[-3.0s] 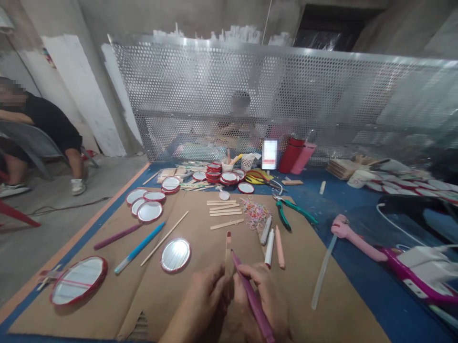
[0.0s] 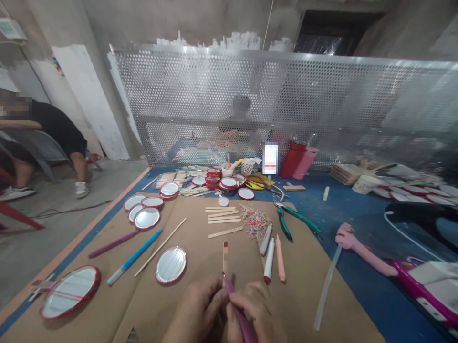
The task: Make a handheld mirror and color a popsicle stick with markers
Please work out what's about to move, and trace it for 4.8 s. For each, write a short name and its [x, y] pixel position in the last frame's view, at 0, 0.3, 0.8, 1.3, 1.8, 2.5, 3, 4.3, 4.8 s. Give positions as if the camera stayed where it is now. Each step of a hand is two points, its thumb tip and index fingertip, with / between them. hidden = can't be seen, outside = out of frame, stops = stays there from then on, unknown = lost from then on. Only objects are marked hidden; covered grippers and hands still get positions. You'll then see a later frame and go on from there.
purple marker: [240, 312] [240, 313] [246, 319] [249, 321] [252, 315] [249, 310] [251, 308] [251, 309] [247, 306]
left hand: [231, 288]/[225, 304] [231, 287]/[227, 303] [228, 289]/[227, 306] [228, 295]/[231, 306] [227, 294]/[222, 309] [225, 294]/[222, 309] stops
right hand: [236, 299]/[230, 301] [236, 299]/[231, 300] [237, 295]/[233, 294] [236, 292]/[233, 290] [239, 297]/[235, 289] [236, 292]/[233, 287] [236, 290]/[234, 283] stops

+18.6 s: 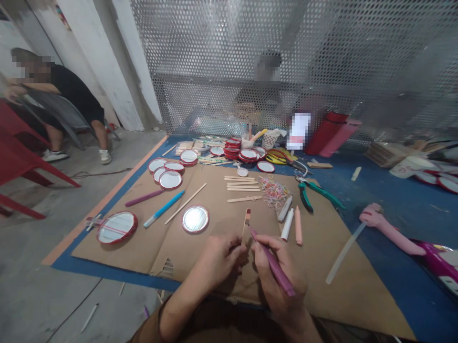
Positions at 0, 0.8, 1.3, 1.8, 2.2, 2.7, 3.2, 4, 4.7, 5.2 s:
purple marker: [272, 262] [321, 254] [306, 227] hidden hidden hidden hidden hidden [315, 230] [315, 230]
light gray marker: [285, 209] [285, 209] [285, 209] [285, 209] [285, 209] [285, 209] [280, 210] [280, 233] [266, 219] [268, 225]
left hand: [244, 247]/[240, 258] [246, 244]/[245, 256] [244, 237]/[242, 253] [244, 236]/[242, 250] [243, 238]/[242, 251] [244, 238]/[240, 253] [243, 236]/[239, 252] [246, 239]/[240, 251] [252, 253]/[248, 259] [252, 250]/[241, 260]
right hand: [258, 246]/[255, 240] [305, 239]/[294, 226] [312, 218]/[306, 217] [298, 222]/[292, 227] [287, 220]/[285, 226] [285, 224]/[284, 226] [289, 238]/[279, 211] [276, 234]/[267, 227] [251, 247]/[248, 217] [251, 251]/[248, 221]

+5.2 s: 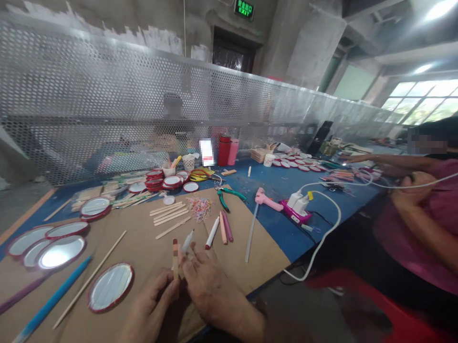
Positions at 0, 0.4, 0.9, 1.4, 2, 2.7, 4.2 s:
light gray marker: [187, 245] [185, 248] [185, 249] [189, 252] [190, 253] [190, 251] [197, 258]
right hand: [187, 278]/[176, 249] [184, 277]/[174, 253] [184, 279]/[175, 254] [188, 278]/[179, 252] [188, 278]/[179, 252] [194, 275]/[182, 248] [200, 263]/[190, 260]

